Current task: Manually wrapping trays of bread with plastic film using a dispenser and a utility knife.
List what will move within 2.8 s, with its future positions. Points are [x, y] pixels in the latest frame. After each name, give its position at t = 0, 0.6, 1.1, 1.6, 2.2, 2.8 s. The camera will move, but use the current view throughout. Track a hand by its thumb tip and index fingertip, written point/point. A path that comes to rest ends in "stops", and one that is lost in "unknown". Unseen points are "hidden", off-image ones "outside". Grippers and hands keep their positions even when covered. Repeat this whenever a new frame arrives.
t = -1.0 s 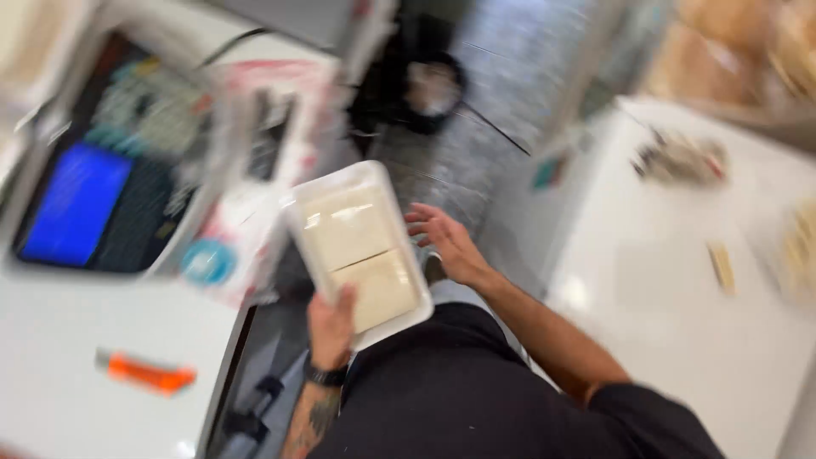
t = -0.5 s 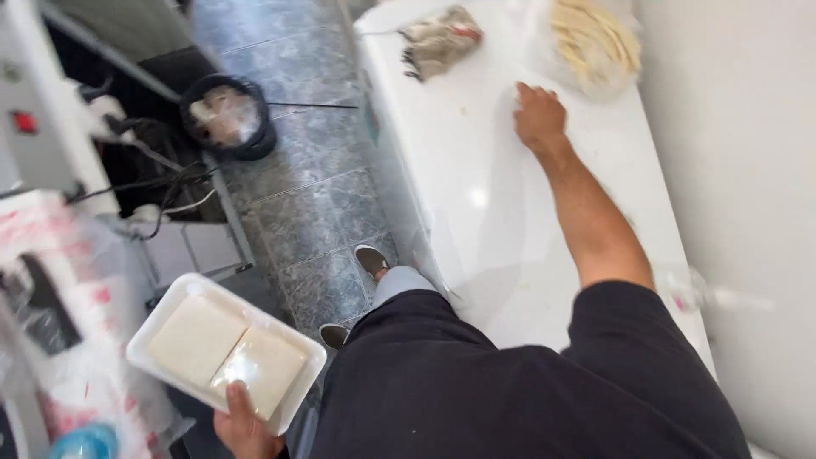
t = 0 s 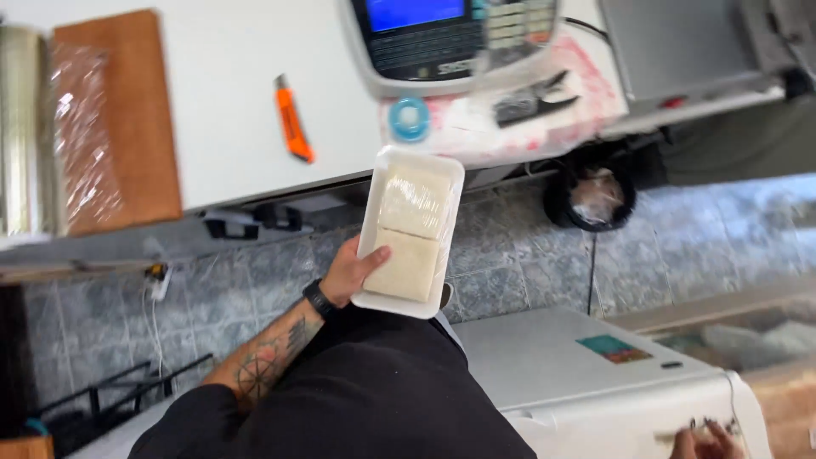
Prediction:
white tray of sliced bread wrapped in film: [409, 232] [179, 5] outside outside outside [193, 7]
grey cabinet door with metal edge: hidden hidden hidden [317, 186] [431, 276] [339, 233]
left hand: [385, 251]/[392, 238] [185, 24]/[189, 20] [152, 66]/[145, 54] outside outside [168, 27]/[163, 23]

